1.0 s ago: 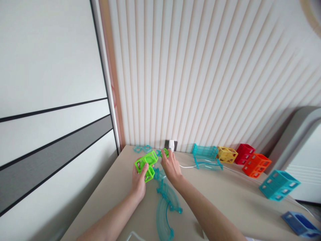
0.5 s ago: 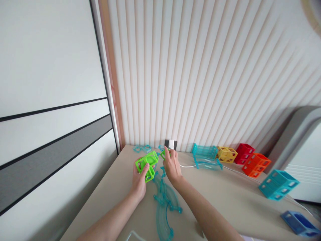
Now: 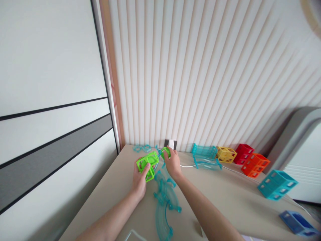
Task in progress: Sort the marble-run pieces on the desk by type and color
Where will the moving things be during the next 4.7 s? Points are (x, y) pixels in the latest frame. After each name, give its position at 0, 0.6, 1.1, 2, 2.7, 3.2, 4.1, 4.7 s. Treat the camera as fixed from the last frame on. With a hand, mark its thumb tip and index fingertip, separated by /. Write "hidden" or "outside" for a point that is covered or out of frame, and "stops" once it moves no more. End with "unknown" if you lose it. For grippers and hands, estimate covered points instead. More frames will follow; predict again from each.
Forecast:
green cube block assembly: (148, 165) (149, 165) (149, 165) (148, 160) (151, 158) (148, 156) (146, 157) (142, 156)
small green cube block: (165, 153) (166, 155) (166, 156) (170, 156) (182, 183) (179, 186) (160, 160) (163, 157)
left hand: (149, 163)/(144, 159) (149, 163)/(144, 159) (150, 162)/(144, 158) (149, 158)/(143, 155) (153, 159)/(144, 153) (151, 156)/(141, 152) (147, 155)/(140, 153) (143, 154)/(137, 152)
right hand: (165, 152)/(166, 147) (165, 150)/(165, 151) (164, 152)/(164, 153) (169, 153)/(168, 153) (180, 183)/(181, 170) (177, 186)/(178, 172) (161, 161)/(156, 146) (164, 156)/(163, 147)

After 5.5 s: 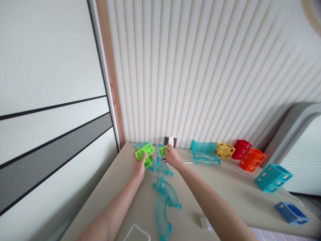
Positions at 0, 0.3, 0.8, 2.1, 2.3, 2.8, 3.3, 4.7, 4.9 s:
green cube block assembly: (145, 154) (144, 154) (157, 159) (166, 170) (166, 172) (172, 177) (177, 173) (177, 178) (177, 179)
small green cube block: (165, 152) (165, 151) (181, 166) (175, 180) (173, 182) hidden hidden hidden hidden
left hand: (146, 152)/(140, 149) (146, 152)/(139, 149) (157, 161)/(151, 151) (164, 172)/(160, 160) (163, 172)/(159, 158) (167, 178)/(158, 157) (166, 181)/(168, 166) (166, 197)/(165, 171) (166, 198)/(166, 172)
right hand: (161, 150)/(163, 148) (163, 146)/(163, 147) (182, 170)/(184, 157) (180, 186)/(176, 167) (180, 187)/(179, 167) (180, 180)/(181, 168) (185, 180)/(183, 167) (182, 189)/(182, 172) (182, 189)/(182, 173)

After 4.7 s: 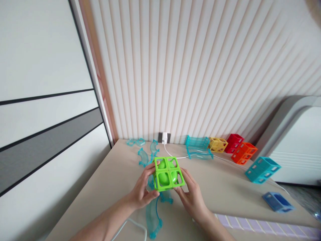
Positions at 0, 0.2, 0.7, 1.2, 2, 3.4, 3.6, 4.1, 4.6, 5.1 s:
left hand: (156, 193)/(156, 167) (156, 194)/(157, 167) (159, 197)/(157, 168) (156, 203)/(157, 169) (158, 188)/(157, 167) (159, 195)/(157, 171) (155, 185)/(156, 173) (150, 177)/(156, 176) (151, 177)/(156, 177) (152, 175)/(158, 167)

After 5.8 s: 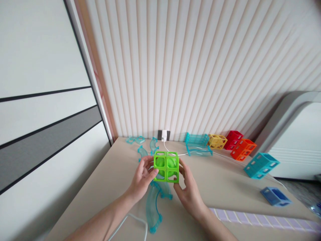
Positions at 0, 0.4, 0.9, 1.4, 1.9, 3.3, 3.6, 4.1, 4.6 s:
green cube block assembly: (167, 167) (167, 167) (167, 168) (167, 168) (167, 167) (164, 171) stops
left hand: (157, 168)/(153, 160) (157, 170)/(153, 156) (157, 169)/(155, 156) (157, 170)/(156, 157) (158, 169)/(158, 159) (167, 185)/(157, 157) (164, 184)/(157, 159) (165, 187)/(157, 160) (163, 181)/(159, 161)
right hand: (175, 179)/(179, 160) (176, 175)/(177, 157) (179, 172)/(178, 157) (179, 173)/(178, 157) (178, 173)/(178, 157) (176, 174)/(177, 159) (177, 176)/(176, 161) (177, 176)/(176, 161) (177, 174)/(177, 159)

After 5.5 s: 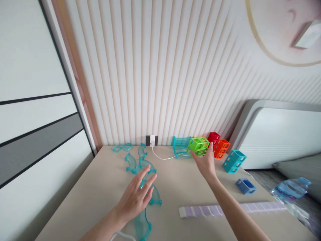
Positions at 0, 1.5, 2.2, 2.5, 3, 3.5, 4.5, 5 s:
green cube block assembly: (198, 146) (206, 151) (208, 154) stops
translucent teal curved track: (141, 224) (141, 224) (141, 224) (141, 224) (141, 224) (141, 224) (141, 214) (145, 205)
translucent teal curved track: (154, 195) (154, 195) (154, 195) (154, 195) (154, 195) (154, 195) (146, 186) (146, 181)
left hand: (148, 187)/(156, 176) (150, 188)/(156, 184) (151, 188)/(157, 184) (150, 188)/(157, 184) (150, 188)/(157, 184) (148, 184)/(154, 180) (142, 185)/(145, 179) (139, 186)/(146, 183)
right hand: (191, 150)/(212, 142) (200, 153)/(219, 148) (200, 156)/(218, 151) (203, 158)/(220, 153) (203, 157)/(221, 151) (199, 164)/(206, 150) (144, 217)/(139, 206) (152, 202)/(144, 197)

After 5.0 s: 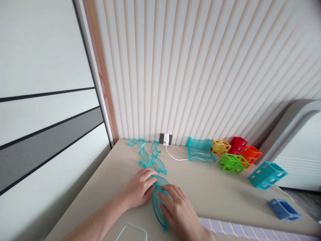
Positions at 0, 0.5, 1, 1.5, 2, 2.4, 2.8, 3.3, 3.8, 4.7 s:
translucent teal curved track: (158, 206) (160, 196) (163, 200) (165, 202) (167, 203) (169, 201) (170, 202) (168, 203) (162, 202) (186, 187)
translucent teal curved track: (160, 181) (162, 181) (161, 181) (162, 183) (163, 184) (164, 184) (163, 183) (162, 184) (161, 185) (163, 190)
left hand: (152, 184)/(159, 182) (152, 190)/(157, 190) (149, 186)/(159, 184) (150, 186)/(160, 182) (149, 188)/(160, 184) (154, 186)/(162, 183) (152, 185)/(161, 180) (154, 187)/(160, 182) (153, 187)/(159, 183) (158, 203)/(160, 184)
right hand: (165, 204)/(157, 197) (166, 198)/(163, 193) (163, 209)/(159, 193) (168, 212)/(161, 198) (170, 212)/(161, 195) (169, 209)/(164, 194) (172, 210)/(165, 196) (169, 216)/(165, 198) (164, 212)/(165, 207) (190, 170)/(182, 172)

